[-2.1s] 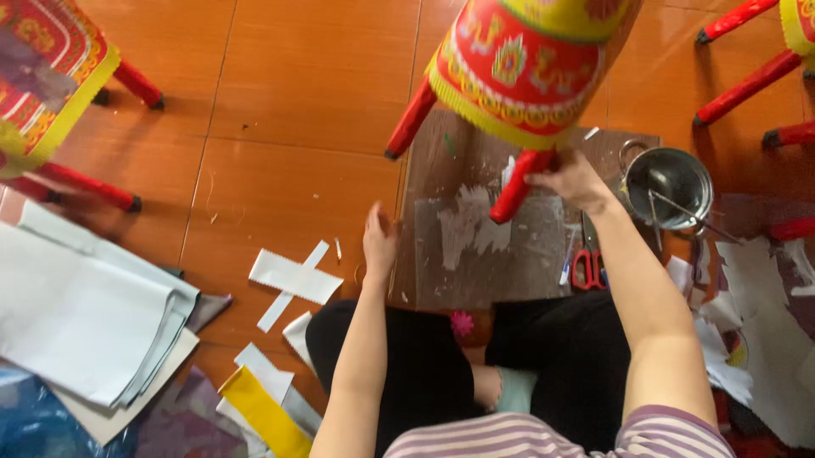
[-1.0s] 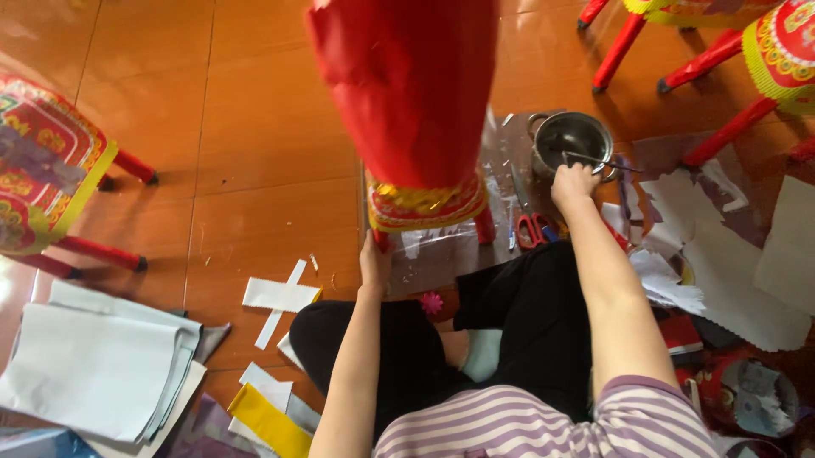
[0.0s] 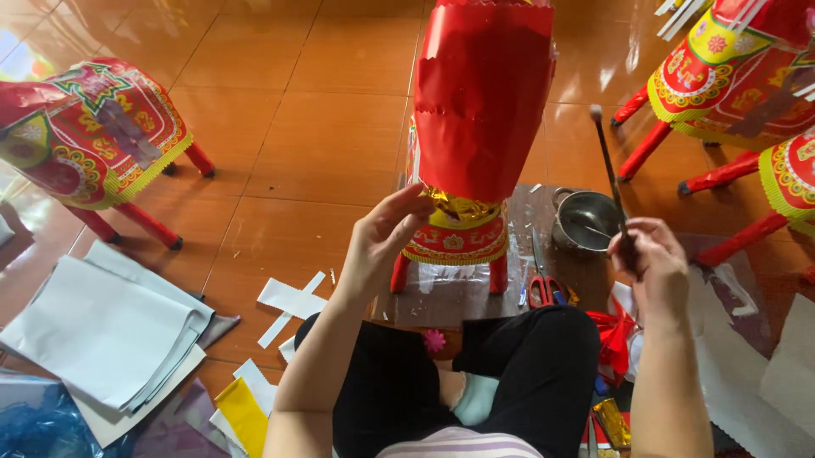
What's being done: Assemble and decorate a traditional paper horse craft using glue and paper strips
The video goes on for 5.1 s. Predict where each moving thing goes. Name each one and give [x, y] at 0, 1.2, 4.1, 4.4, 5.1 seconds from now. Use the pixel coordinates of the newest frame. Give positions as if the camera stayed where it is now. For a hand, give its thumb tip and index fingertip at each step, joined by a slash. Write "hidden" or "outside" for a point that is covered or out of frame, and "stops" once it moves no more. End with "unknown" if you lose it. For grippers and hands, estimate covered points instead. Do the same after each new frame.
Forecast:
red decorated paper horse: [465, 165] [465, 165] [441, 163] stops
long glue brush: [614, 191] [607, 231] hidden [572, 141] [592, 183]
left hand: [416, 216]/[421, 186] [396, 271]/[426, 271] [456, 180]/[455, 145] [446, 181]/[451, 149] [443, 197]/[449, 150]
right hand: [639, 241]/[629, 229] [626, 226]/[621, 223] unknown

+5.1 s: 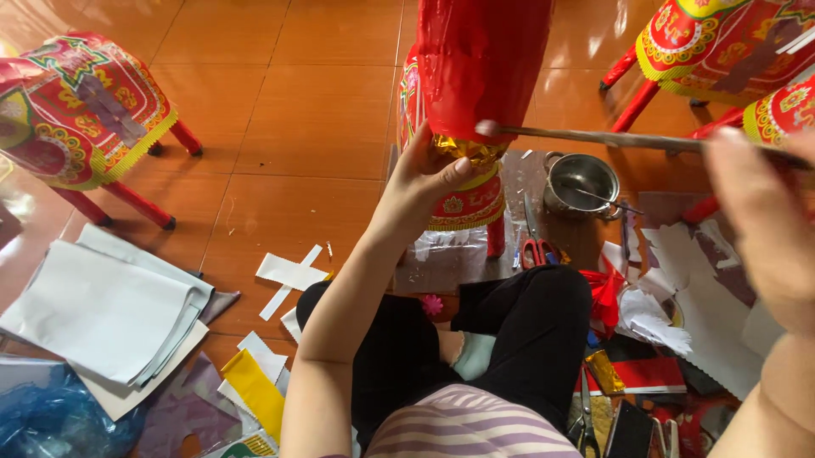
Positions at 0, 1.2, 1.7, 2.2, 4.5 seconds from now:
red decorated paper horse: [461, 134] [460, 133] [459, 135] [455, 141] [399, 146]
long glue brush: [630, 140] [495, 182] [488, 191] [460, 208] [520, 165]
left hand: [468, 162]/[469, 114] [456, 145]/[445, 112] [459, 145]/[451, 116] [389, 115]/[431, 110] [402, 239]/[377, 228]
right hand: [728, 173]/[726, 138] [519, 224]/[506, 213] [502, 235]/[485, 226] [456, 281]/[451, 271] [552, 204]/[547, 184]

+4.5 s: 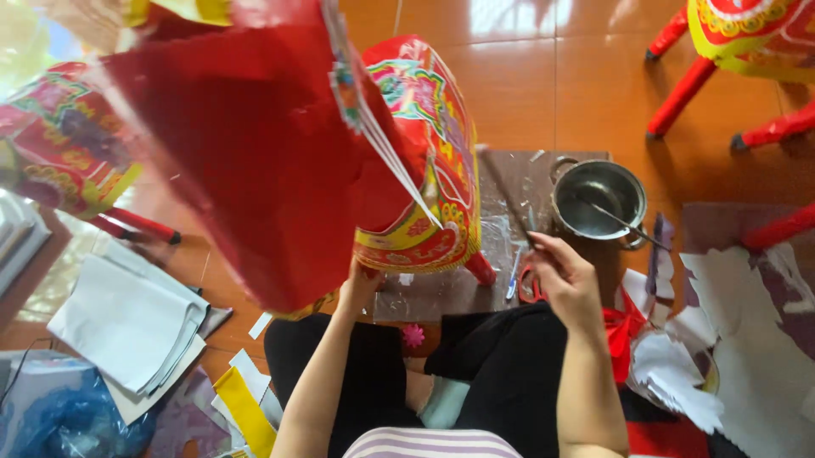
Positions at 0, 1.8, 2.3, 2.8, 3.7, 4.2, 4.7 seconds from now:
red decorated paper horse: [376, 172] [412, 160] [405, 180] [374, 175] stops
long glue brush: [507, 200] hidden hidden [588, 216] [577, 223] stops
blue scalloped paper strip: hidden hidden hidden hidden [591, 380] [612, 396] [402, 374]
left hand: [386, 269]/[362, 256] [383, 276]/[376, 257] [375, 272]/[362, 242] [368, 318]/[369, 313] [373, 326]/[372, 320] [396, 335]/[401, 329] [410, 373]/[411, 365]

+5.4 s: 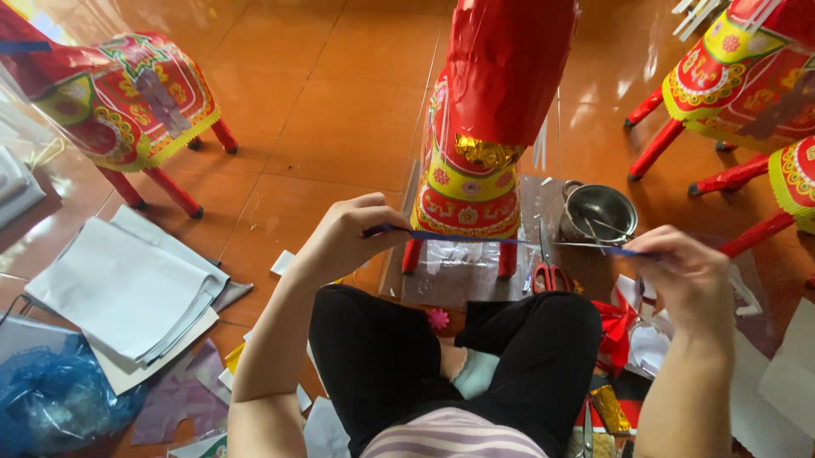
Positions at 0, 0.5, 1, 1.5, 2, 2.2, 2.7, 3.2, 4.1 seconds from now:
blue scalloped paper strip: [509, 242] [524, 164] [517, 137] [482, 151] [454, 158] [449, 159] [450, 160] [460, 160] [503, 143]
left hand: [410, 238]/[410, 232] [305, 145]/[301, 135] [310, 111]/[304, 102] [371, 99]/[367, 91] [427, 91]/[423, 77] [428, 92]/[425, 78] [425, 103]/[424, 85] [430, 87]/[416, 71] [438, 96]/[453, 74]
right hand: [625, 262]/[632, 254] [760, 201]/[776, 182] [715, 158]/[733, 152] [597, 139]/[613, 118] [506, 98]/[519, 72] [504, 89]/[513, 76] [503, 82]/[511, 59] [502, 95]/[500, 86] [543, 109]/[530, 123]

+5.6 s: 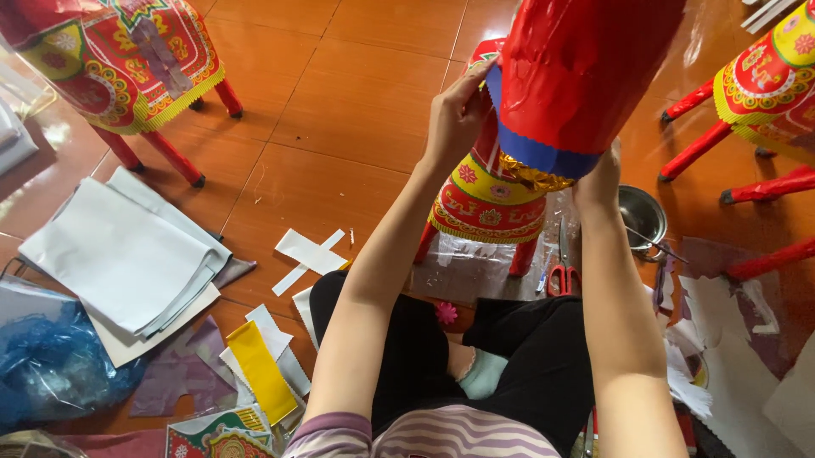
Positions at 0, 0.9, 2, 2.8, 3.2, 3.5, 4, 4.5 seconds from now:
blue scalloped paper strip: [544, 156] [568, 154] [513, 203] stops
white fringed paper strip: [308, 262] [308, 262] [308, 262] [308, 262] [287, 283] [293, 292] [348, 272] [459, 338]
left hand: [477, 95]/[494, 60] [460, 79]/[479, 65] [304, 192]/[314, 189] [327, 258]/[323, 252] [328, 259]/[323, 253] [327, 256]/[327, 255] [395, 280]/[397, 270] [368, 269]/[364, 257]
right hand: [590, 125]/[573, 125] [588, 137]/[550, 109] [574, 268]/[551, 256] [590, 318]/[565, 300] [588, 317]/[564, 299] [594, 324]/[570, 306] [508, 336]/[506, 326] [487, 335]/[493, 329]

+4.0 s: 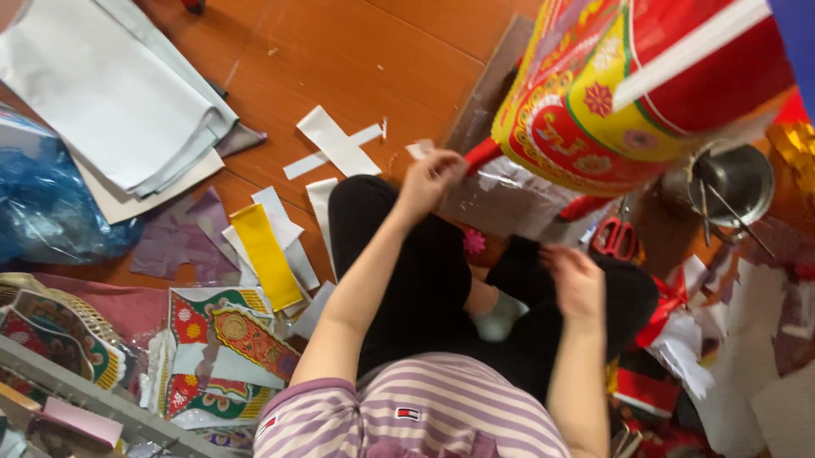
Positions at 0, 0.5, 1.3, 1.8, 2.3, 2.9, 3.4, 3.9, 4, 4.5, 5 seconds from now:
white fringed paper strip: [423, 153] [525, 251] [710, 176] [705, 199] [696, 242] outside [682, 422] outside outside outside outside
white fringed paper strip: [331, 151] [331, 151] hidden hidden [488, 193] [563, 355] [570, 353] [622, 295] [665, 319] hidden hidden
left hand: [455, 170]/[461, 159] [423, 150]/[422, 135] [413, 98]/[399, 91] [417, 74]/[413, 65] [464, 171]/[468, 159] [553, 286]/[569, 255] [553, 274]/[570, 247] [581, 161]/[592, 113] [616, 111]/[628, 61] [688, 62]/outside [669, 79]/outside
right hand: [555, 254]/[557, 243] [540, 249]/[548, 245] [690, 173]/[692, 166] [670, 160]/[669, 156] [655, 221]/[671, 207] [589, 323]/[577, 309] [608, 294]/[597, 279] [742, 275]/[737, 244] outside outside outside

